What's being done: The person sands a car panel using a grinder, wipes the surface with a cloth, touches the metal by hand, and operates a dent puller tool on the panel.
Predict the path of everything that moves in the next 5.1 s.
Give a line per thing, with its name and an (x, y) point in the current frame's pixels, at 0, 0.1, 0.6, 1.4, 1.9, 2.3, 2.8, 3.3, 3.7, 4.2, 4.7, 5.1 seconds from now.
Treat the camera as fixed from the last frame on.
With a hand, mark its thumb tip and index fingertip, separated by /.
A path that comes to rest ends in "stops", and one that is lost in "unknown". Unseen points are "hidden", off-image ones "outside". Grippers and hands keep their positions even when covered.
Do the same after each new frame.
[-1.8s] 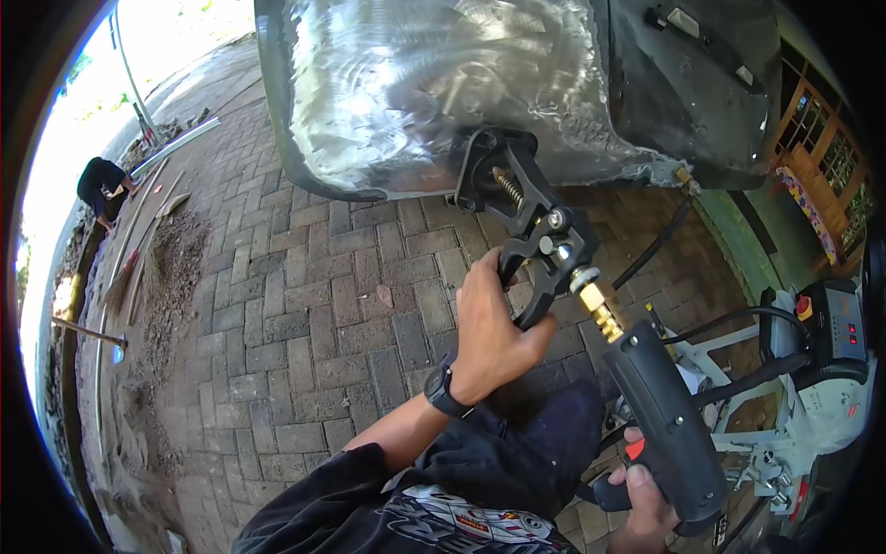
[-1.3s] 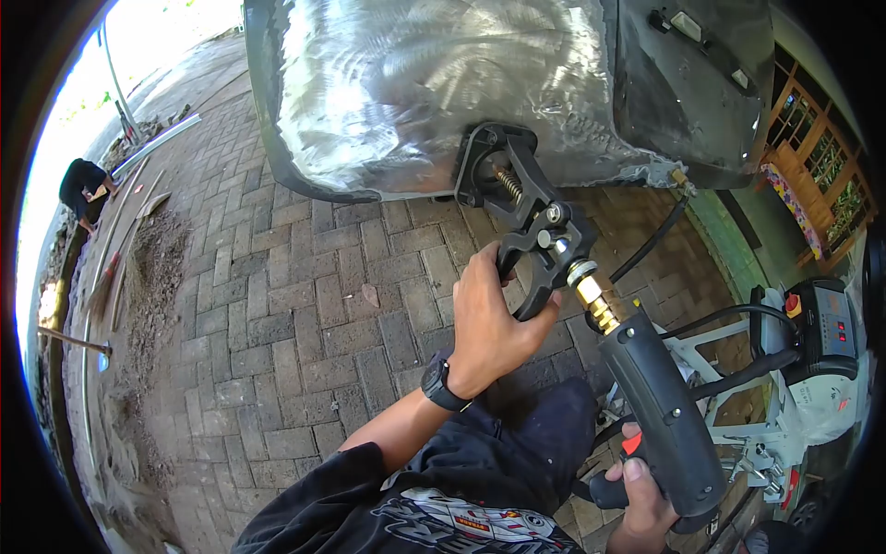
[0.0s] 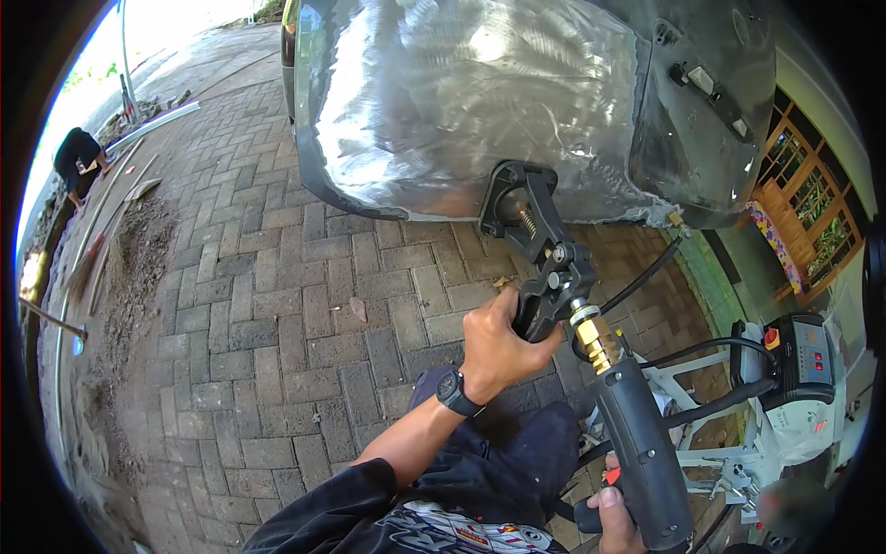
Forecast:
black dent puller gun with brass fitting: (592, 343) (593, 342) (603, 374) (614, 337) (610, 336) (596, 345) (555, 407) (524, 434) (529, 435) (532, 442) (562, 431) (618, 384)
left hand: (554, 323)/(519, 319) (553, 324)/(522, 312) (565, 369)/(536, 333) (572, 326)/(542, 282) (569, 321)/(541, 290) (564, 323)/(536, 300) (507, 404)/(493, 367) (483, 440)/(474, 406) (487, 442)/(481, 405) (490, 445)/(483, 406) (520, 428)/(509, 385) (578, 378)/(555, 323)
right hand: (597, 493)/(595, 490) (610, 488)/(612, 479) (627, 502)/(634, 453) (637, 486)/(674, 435) (626, 479)/(646, 448) (635, 473)/(666, 431) (574, 473)/(567, 465) (514, 439)/(533, 426) (521, 435)/(531, 429) (552, 458)/(559, 457) (570, 500)/(580, 483) (649, 486)/(649, 455)

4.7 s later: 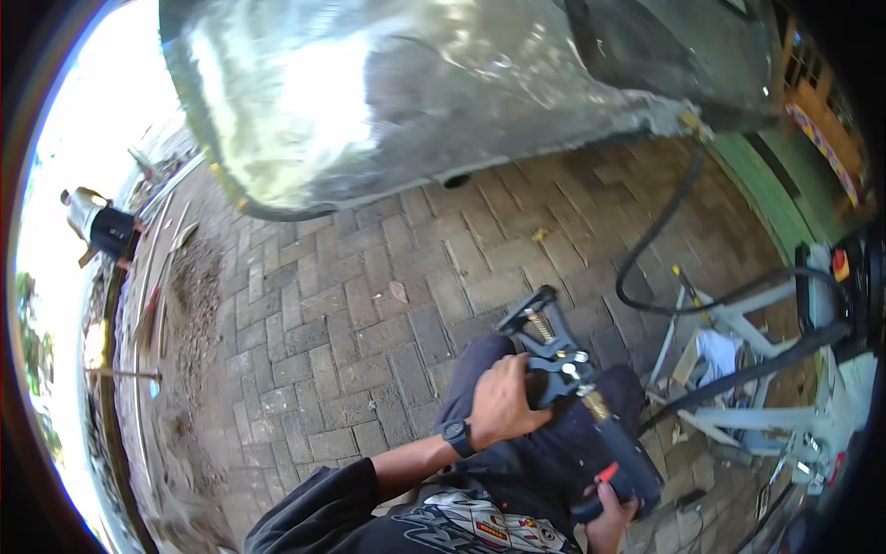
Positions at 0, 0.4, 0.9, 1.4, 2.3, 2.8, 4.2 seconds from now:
black dent puller gun with brass fitting: (594, 403) (635, 352) (609, 275) (590, 272) (588, 286) (586, 358) (588, 304)
left hand: (544, 402)/(525, 354) (587, 345)/(547, 280) (556, 273)/(491, 201) (552, 263)/(479, 192) (551, 266)/(498, 220) (550, 347)/(509, 287) (548, 288)/(495, 233)
right hand: (605, 484)/(620, 462) (669, 492)/(682, 444) (661, 519)/(682, 452) (630, 506)/(653, 460) (660, 495)/(716, 421) (625, 509)/(639, 477) (647, 486)/(677, 434)

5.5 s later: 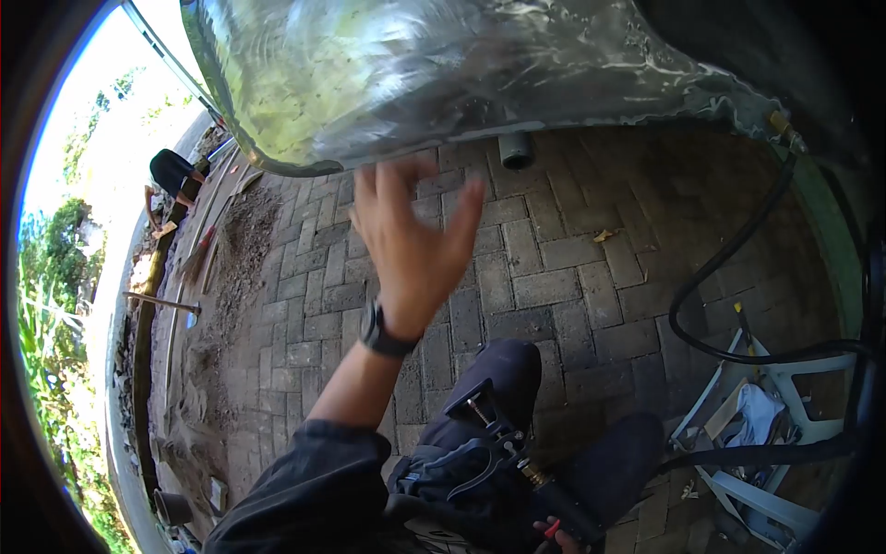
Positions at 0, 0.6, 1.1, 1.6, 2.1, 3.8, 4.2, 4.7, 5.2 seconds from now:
black dent puller gun with brass fitting: (533, 474) (617, 430) (626, 412) (626, 363) (595, 369) (482, 438) (466, 440) (451, 439) (458, 455)
left hand: (482, 197)/(431, 197) (574, 419)/(543, 321) (568, 382)/(526, 282) (571, 327)/(511, 210) (556, 319)/(501, 201) (450, 449)/(421, 426) (424, 456)/(399, 437) (393, 384)/(407, 379) (416, 398)/(448, 403)
right hand: (556, 533)/(554, 522) outside/(601, 527) outside/(622, 543) outside/(618, 546) outside/(584, 535) (531, 473)/(551, 477) (465, 449)/(483, 433) (442, 448)/(460, 436) (446, 467)/(464, 455)

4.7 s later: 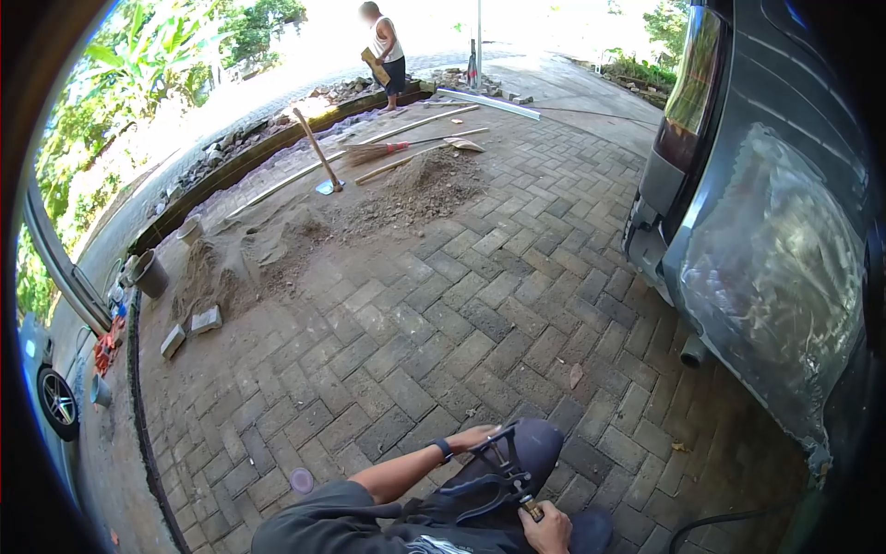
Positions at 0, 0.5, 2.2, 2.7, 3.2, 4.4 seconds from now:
left hand: (499, 431)/(502, 434) (491, 449)/(504, 470) (474, 472)/(481, 477) stops

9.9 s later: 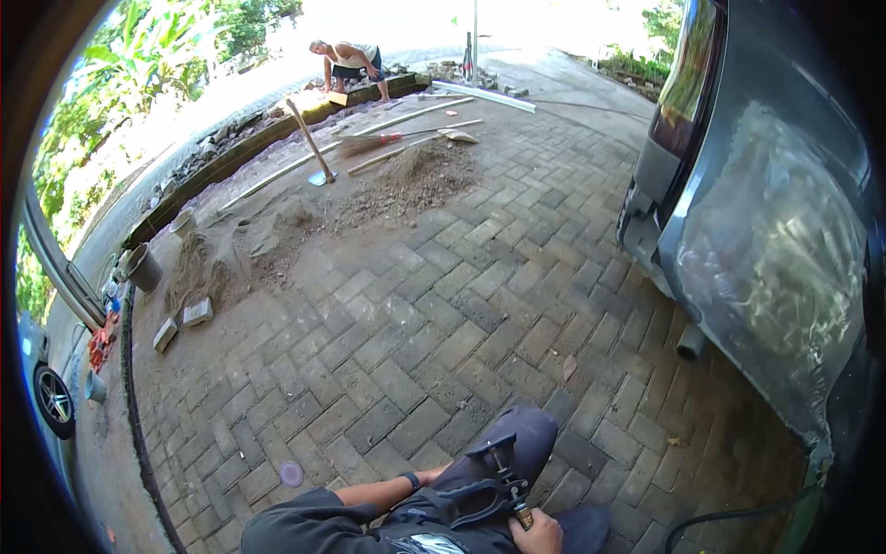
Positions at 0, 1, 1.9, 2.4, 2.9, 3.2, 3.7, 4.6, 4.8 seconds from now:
black dent puller gun with brass fitting: (523, 517) (524, 517) (525, 516) (524, 516) (526, 513) (534, 518) (539, 515) outside outside
right hand: (512, 519)/(526, 520) (513, 519)/(529, 522) (514, 521)/(529, 523) (513, 520)/(528, 520) (519, 517)/(533, 516) (550, 525)/(572, 514) (525, 543)/(549, 534) outside outside

